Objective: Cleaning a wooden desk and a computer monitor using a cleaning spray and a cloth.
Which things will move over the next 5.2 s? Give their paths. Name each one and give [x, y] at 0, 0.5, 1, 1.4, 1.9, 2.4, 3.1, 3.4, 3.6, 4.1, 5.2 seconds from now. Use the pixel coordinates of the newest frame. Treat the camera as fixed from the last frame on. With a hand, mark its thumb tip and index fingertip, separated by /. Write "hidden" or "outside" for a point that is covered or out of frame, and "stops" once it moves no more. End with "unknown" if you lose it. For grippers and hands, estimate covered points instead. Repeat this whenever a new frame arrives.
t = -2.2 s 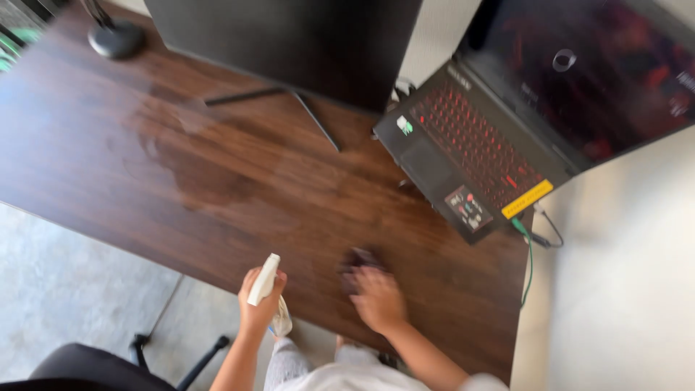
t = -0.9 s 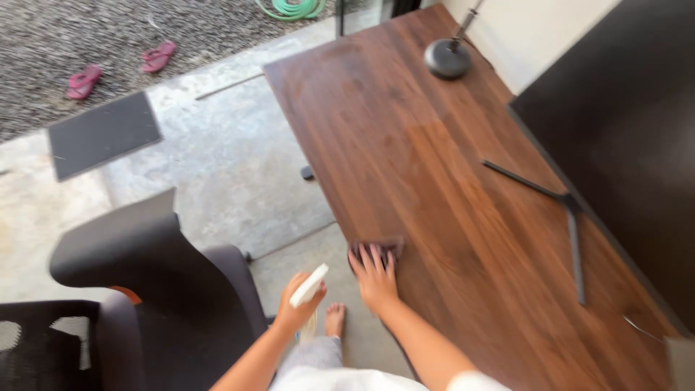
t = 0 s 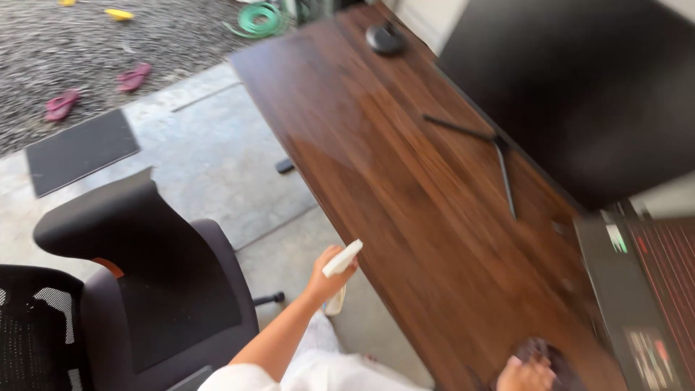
white-nozzle spray bottle: [339, 275] [351, 293] [301, 209] [281, 169] [322, 98] [324, 77] [286, 32] [287, 36] [287, 37] [284, 56] [361, 77]
dark brown cloth: [540, 362] [494, 348] [480, 162] [313, 115] [436, 160] [439, 158] [354, 74] [390, 38] [316, 47] hidden [579, 124]
left hand: [357, 263]/[353, 260] [366, 281]/[364, 276] [312, 209]/[312, 199] [295, 175]/[295, 166] [339, 96]/[327, 98] [340, 72]/[329, 75] [297, 35]/[294, 33] [294, 41]/[294, 36] [294, 43]/[295, 38] [284, 61]/[285, 55] [367, 81]/[369, 73]
right hand: [496, 338]/[520, 334] [458, 353]/[478, 342] [458, 148]/[472, 148] [309, 131]/[311, 118] [413, 167]/[424, 155] [416, 160]/[429, 150] [347, 84]/[349, 80] [363, 50]/[377, 45] [318, 58]/[317, 49] [415, 34]/[417, 38] [587, 116]/[619, 132]

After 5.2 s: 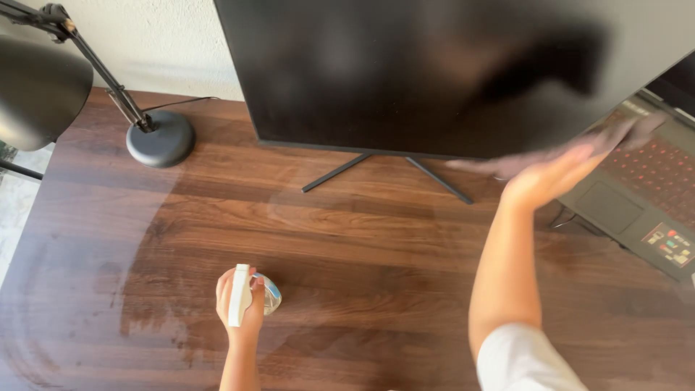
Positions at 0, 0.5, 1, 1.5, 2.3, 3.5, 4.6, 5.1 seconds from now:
white-nozzle spray bottle: [252, 294] [262, 283] stops
dark brown cloth: [565, 152] [581, 89] outside [290, 94] [395, 3] [529, 73] [473, 159] [465, 164]
left hand: [259, 279]/[250, 269] [211, 274]/[217, 250] [208, 64]/[262, 62] [190, 62]/[262, 64] [179, 65]/[245, 65] [194, 44]/[253, 39] [198, 73]/[229, 52] [196, 75]/[236, 47]
right hand: [586, 152]/[618, 135] [598, 74]/[651, 63] [494, 16]/[554, 12] [320, 76]/[300, 84] [389, 43]/[407, 7] [438, 95]/[466, 82] [521, 161]/[493, 146] [511, 164]/[491, 147]

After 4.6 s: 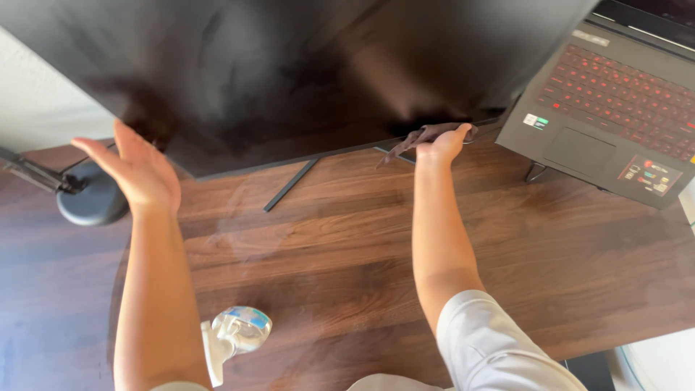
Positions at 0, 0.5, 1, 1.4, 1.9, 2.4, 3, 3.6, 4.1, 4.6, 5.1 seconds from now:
white-nozzle spray bottle: [233, 337] [233, 337] [233, 337] [233, 337] [232, 331] [226, 321] [224, 287] [208, 274] [170, 309] [176, 322] [174, 320]
dark brown cloth: [426, 139] [419, 146] [410, 188] [332, 190] [357, 156] [323, 162] [276, 182] [235, 192] [177, 232] [174, 237] [307, 202]
left hand: [76, 150]/[119, 106] [70, 155]/[122, 101] [98, 241]/[114, 189] outside/[173, 343] [242, 321]/[229, 303] [239, 311]/[226, 294] [246, 247]/[231, 239] [240, 243]/[232, 239] [185, 300]/[174, 286] [187, 312]/[171, 296] [183, 309]/[172, 296]
right hand: [473, 129]/[441, 121] [464, 134]/[440, 122] [422, 165]/[420, 151] [315, 200]/[311, 186] [308, 145]/[306, 143] [275, 153]/[275, 154] [282, 193]/[273, 179] [252, 194]/[240, 182] [197, 229]/[183, 217] [194, 240]/[177, 234] [284, 148]/[286, 143]

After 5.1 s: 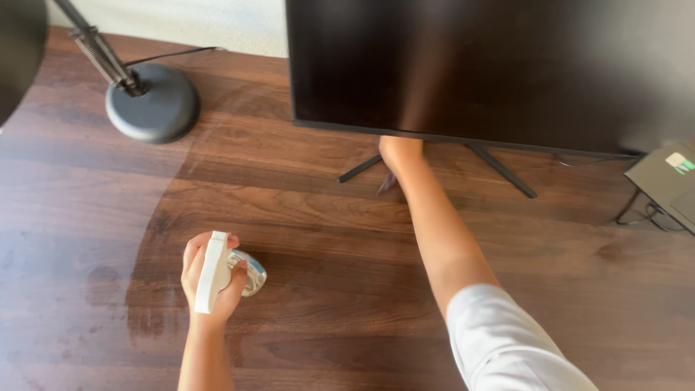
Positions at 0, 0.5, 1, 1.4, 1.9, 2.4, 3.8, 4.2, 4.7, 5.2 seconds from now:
white-nozzle spray bottle: [230, 273] [326, 274] [364, 273] [386, 277] [498, 257] [510, 234] [519, 264] [498, 341] outside outside
dark brown cloth: [388, 179] [417, 169] [497, 181] [545, 266] [586, 246] [565, 214] [567, 181] [549, 201] [426, 231] [587, 343]
left hand: [242, 263]/[237, 244] [334, 268]/[341, 252] [370, 269]/[378, 254] [390, 266]/[394, 247] [532, 232]/[515, 216] [550, 199]/[530, 190] [528, 251]/[524, 240] [502, 327]/[504, 316] outside outside
right hand: [384, 111]/[384, 106] [416, 159]/[419, 150] [500, 190]/[496, 180] [557, 275]/[553, 260] [599, 235]/[610, 224] [559, 214]/[571, 193] [575, 169]/[572, 155] [550, 204]/[545, 189] [427, 235]/[421, 229] [582, 346]/[576, 331]

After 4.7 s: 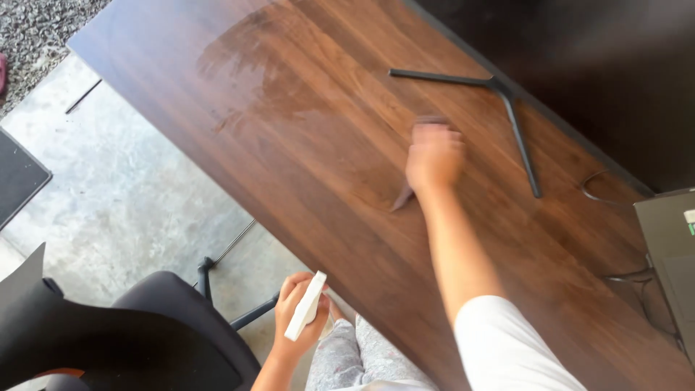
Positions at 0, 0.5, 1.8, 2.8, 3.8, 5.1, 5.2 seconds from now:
white-nozzle spray bottle: [307, 307] [310, 334] outside outside outside outside outside
dark brown cloth: [426, 147] [490, 343] outside outside outside outside outside
left hand: [322, 299]/[322, 286] [331, 322]/[330, 308] outside outside outside outside outside
right hand: [424, 149]/[424, 144] [484, 342]/[488, 324] outside outside outside outside outside

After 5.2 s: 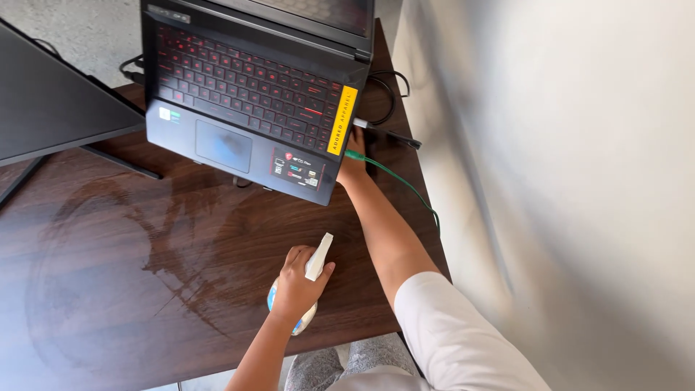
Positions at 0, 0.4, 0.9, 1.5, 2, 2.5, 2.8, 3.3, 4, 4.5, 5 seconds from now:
white-nozzle spray bottle: [302, 289] [302, 290] [307, 288] [318, 276] [306, 267] [310, 270] [308, 275] [302, 281] [308, 258] [330, 288] [307, 322]
dark brown cloth: [364, 147] [371, 171] [385, 188] [433, 140] [391, 107] [382, 78] [389, 55] [393, 76] [399, 161] [457, 261] [411, 303]
left hand: [331, 264]/[315, 252] [331, 264]/[317, 251] [334, 262]/[320, 249] [331, 267]/[328, 254] [322, 263]/[319, 249] [323, 270]/[320, 256] [317, 275]/[312, 265] [315, 276]/[311, 268] [319, 254]/[319, 240] [339, 283]/[340, 269] [341, 303]/[334, 288]
right hand: [316, 151]/[320, 127] [322, 172]/[323, 154] [359, 196]/[359, 175] [446, 128]/[445, 118] [359, 105]/[354, 98] [351, 95]/[334, 81] [346, 70]/[339, 53] [353, 87]/[343, 69] [392, 141]/[386, 131] [469, 245]/[467, 231] [388, 313]/[395, 290]

